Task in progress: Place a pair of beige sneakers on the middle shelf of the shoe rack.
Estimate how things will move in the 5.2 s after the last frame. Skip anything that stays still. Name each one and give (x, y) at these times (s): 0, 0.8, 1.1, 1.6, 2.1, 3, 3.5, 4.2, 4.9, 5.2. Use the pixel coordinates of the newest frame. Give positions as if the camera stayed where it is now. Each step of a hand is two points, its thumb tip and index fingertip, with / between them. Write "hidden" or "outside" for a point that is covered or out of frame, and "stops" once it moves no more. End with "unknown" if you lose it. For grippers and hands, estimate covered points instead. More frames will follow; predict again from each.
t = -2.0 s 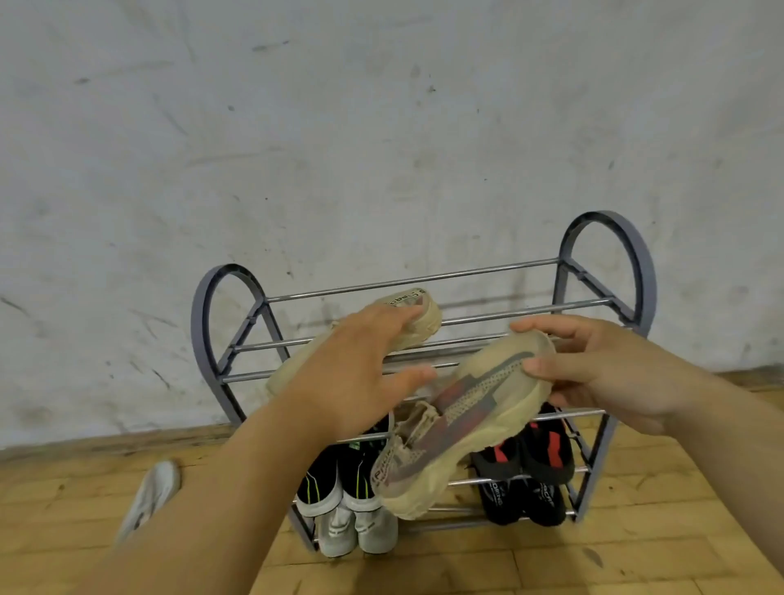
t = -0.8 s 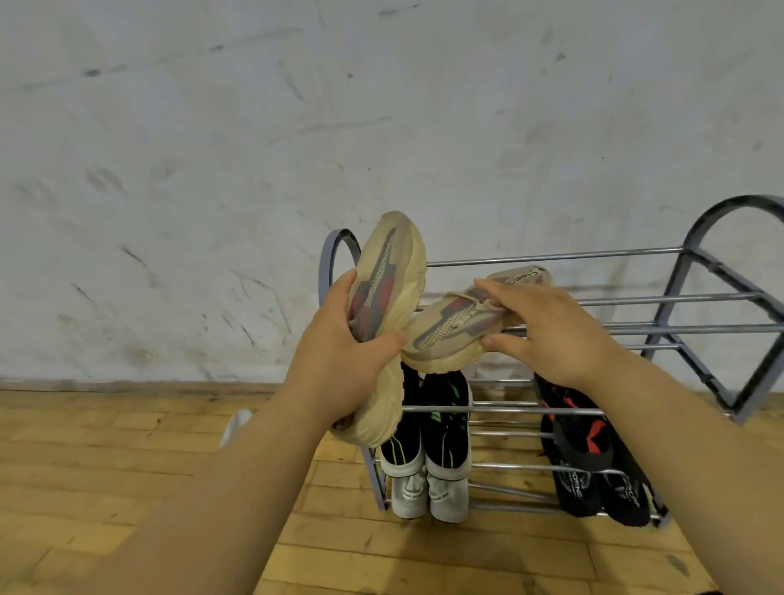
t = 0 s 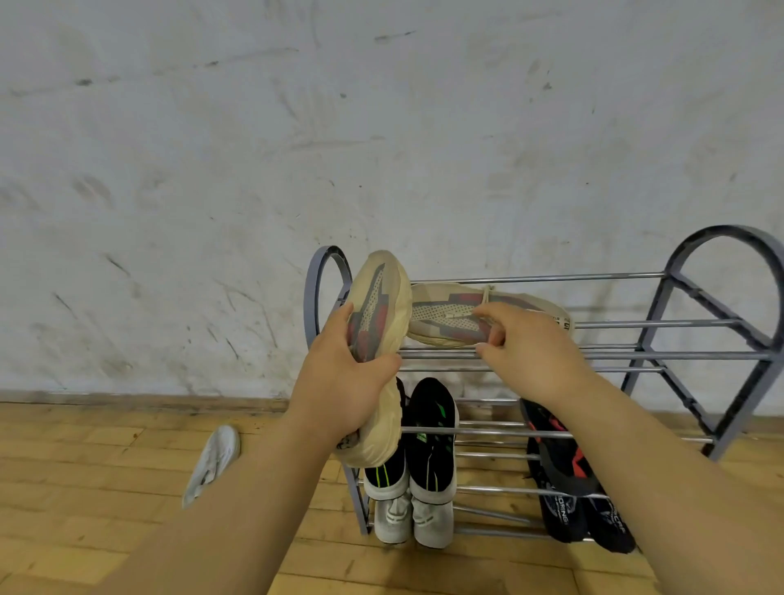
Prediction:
beige sneaker with gray and pink panels: (377, 350) (385, 355) (391, 347) (425, 326) (437, 338) (544, 377) (530, 440) (424, 402) (384, 387) (377, 384)
beige sneaker with gray and pink panels: (478, 318) (474, 315) (483, 316) (541, 334) (539, 342) (778, 431) outside (518, 421) (443, 387) (426, 385)
left hand: (396, 349)/(355, 295) (405, 346)/(359, 301) (413, 338)/(366, 300) (453, 321)/(400, 284) (483, 347)/(440, 311) (562, 409)/(542, 352) (531, 490)/(530, 427) (427, 440)/(422, 392) (401, 422)/(377, 376) (387, 419)/(372, 376)
right hand: (483, 343)/(472, 309) (496, 344)/(509, 275) (513, 322)/(500, 283) (554, 313)/(538, 291) (560, 341)/(547, 315) outside/(783, 386) outside (546, 423)/(528, 393) (429, 415)/(447, 368) (412, 428)/(428, 368)

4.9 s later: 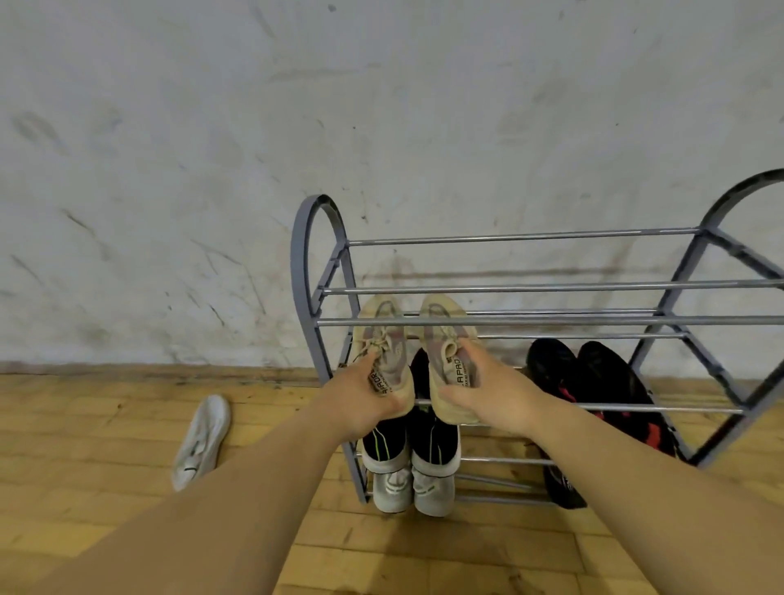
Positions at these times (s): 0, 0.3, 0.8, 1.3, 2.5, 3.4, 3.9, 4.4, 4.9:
beige sneaker with gray and pink panels: (383, 356) (376, 353) (376, 351) (370, 340) stops
beige sneaker with gray and pink panels: (450, 356) (430, 353) (429, 361) (469, 399) stops
left hand: (405, 395)/(377, 344) (389, 392)/(371, 344) (387, 397)/(366, 350) outside/(458, 540) outside outside outside outside outside/(751, 139)
right hand: (436, 388)/(454, 335) (417, 401)/(434, 335) (434, 416)/(441, 354) outside/(535, 593) outside outside outside outside outside

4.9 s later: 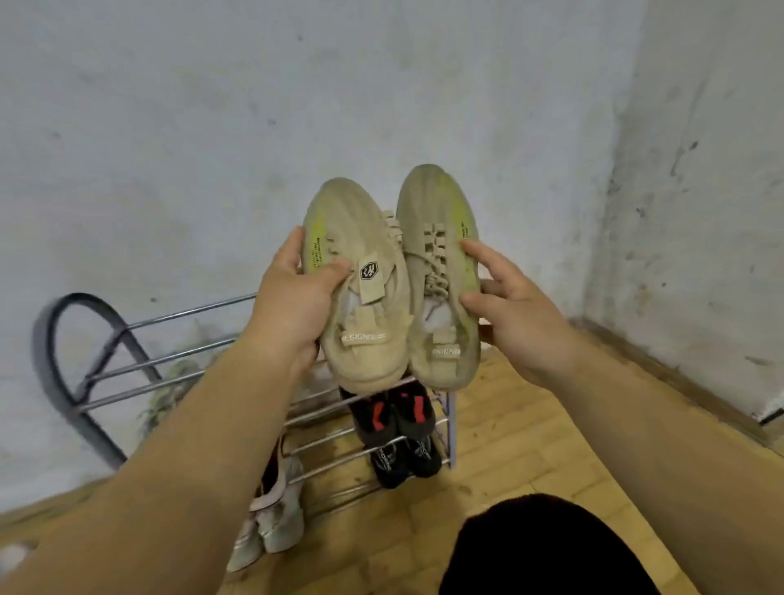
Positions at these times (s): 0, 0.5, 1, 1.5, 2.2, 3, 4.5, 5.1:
beige sneaker with lime stripe and black badge: (358, 285) (233, 348) (240, 339) (239, 340) (282, 335) (330, 410) (351, 353) (369, 347)
beige sneaker with lime stripe: (439, 277) (337, 328) (317, 326) (315, 326) (359, 318) (403, 391) (380, 337) (395, 329)
left hand: (348, 263)/(305, 228) (225, 337)/(216, 310) (249, 325)/(227, 315) (242, 341)/(227, 332) (269, 379)/(267, 329) (317, 434)/(319, 392) (371, 386)/(350, 357) (393, 376)/(371, 353)
right hand: (467, 297)/(460, 245) (358, 311)/(349, 281) (335, 303)/(341, 297) (329, 317)/(333, 307) (387, 347)/(380, 302) (430, 404)/(412, 361) (386, 363)/(389, 332) (415, 359)/(409, 331)

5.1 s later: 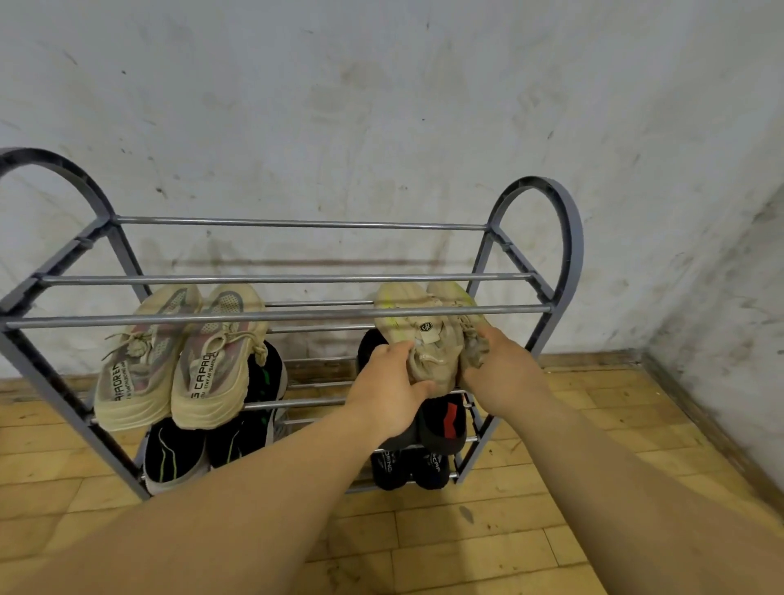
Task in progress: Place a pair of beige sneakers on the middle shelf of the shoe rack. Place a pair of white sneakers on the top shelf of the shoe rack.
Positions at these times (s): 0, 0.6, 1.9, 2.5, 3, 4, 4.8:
left hand: (438, 382)/(415, 340) (318, 440)/(334, 357) outside outside outside outside outside
right hand: (474, 368)/(473, 327) (336, 428)/(336, 360) outside outside outside outside outside

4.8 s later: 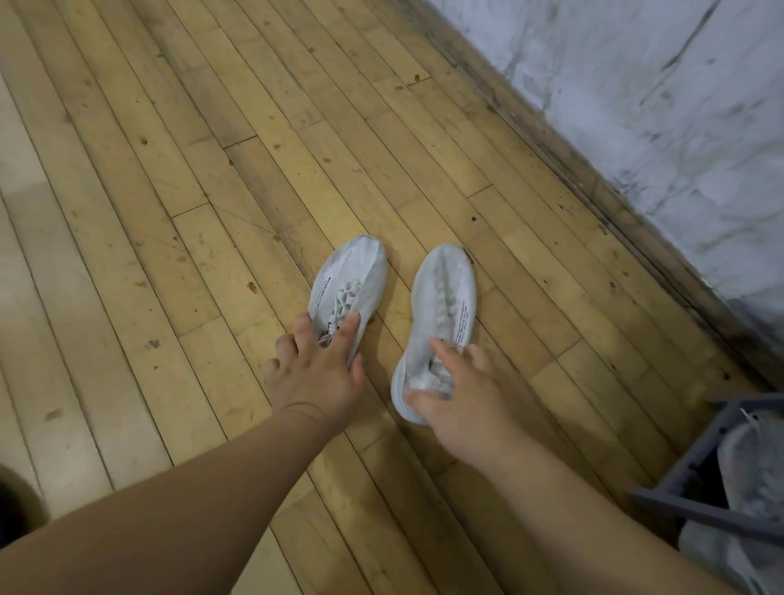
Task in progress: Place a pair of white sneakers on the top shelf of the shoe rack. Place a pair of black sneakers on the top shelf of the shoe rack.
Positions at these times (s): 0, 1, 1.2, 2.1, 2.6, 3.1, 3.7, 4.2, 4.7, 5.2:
white sneaker: (436, 329) (488, 433) (680, 547) hidden hidden hidden hidden hidden hidden hidden
white sneaker: (345, 297) (347, 304) (398, 391) hidden hidden hidden hidden hidden hidden hidden
left hand: (358, 352)/(346, 309) (358, 355)/(349, 311) (419, 401)/(396, 345) unknown
right hand: (409, 392)/(429, 336) (481, 476)/(491, 384) (712, 578)/(669, 454) unknown

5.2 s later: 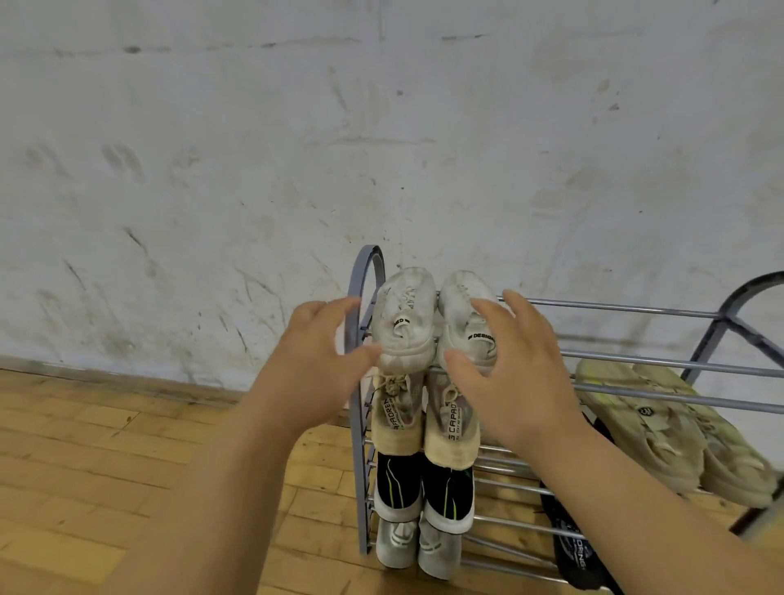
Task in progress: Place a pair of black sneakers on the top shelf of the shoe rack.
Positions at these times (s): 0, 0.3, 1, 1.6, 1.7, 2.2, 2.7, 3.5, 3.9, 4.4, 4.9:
black sneaker with orange marks: hidden hidden outside outside outside outside outside outside outside (542, 362) (689, 382)
black sneaker with orange marks: hidden hidden outside outside outside outside outside outside outside (315, 435) (635, 325)
left hand: (377, 337)/(356, 289) (31, 591)/(15, 513) outside outside outside outside outside outside outside (400, 294)/(308, 199) (678, 244)/(611, 180)
right hand: (449, 352)/(472, 300) (121, 561)/(141, 470) outside outside outside outside outside outside (65, 586)/(34, 536) (622, 294)/(610, 225) (782, 313)/(782, 282)

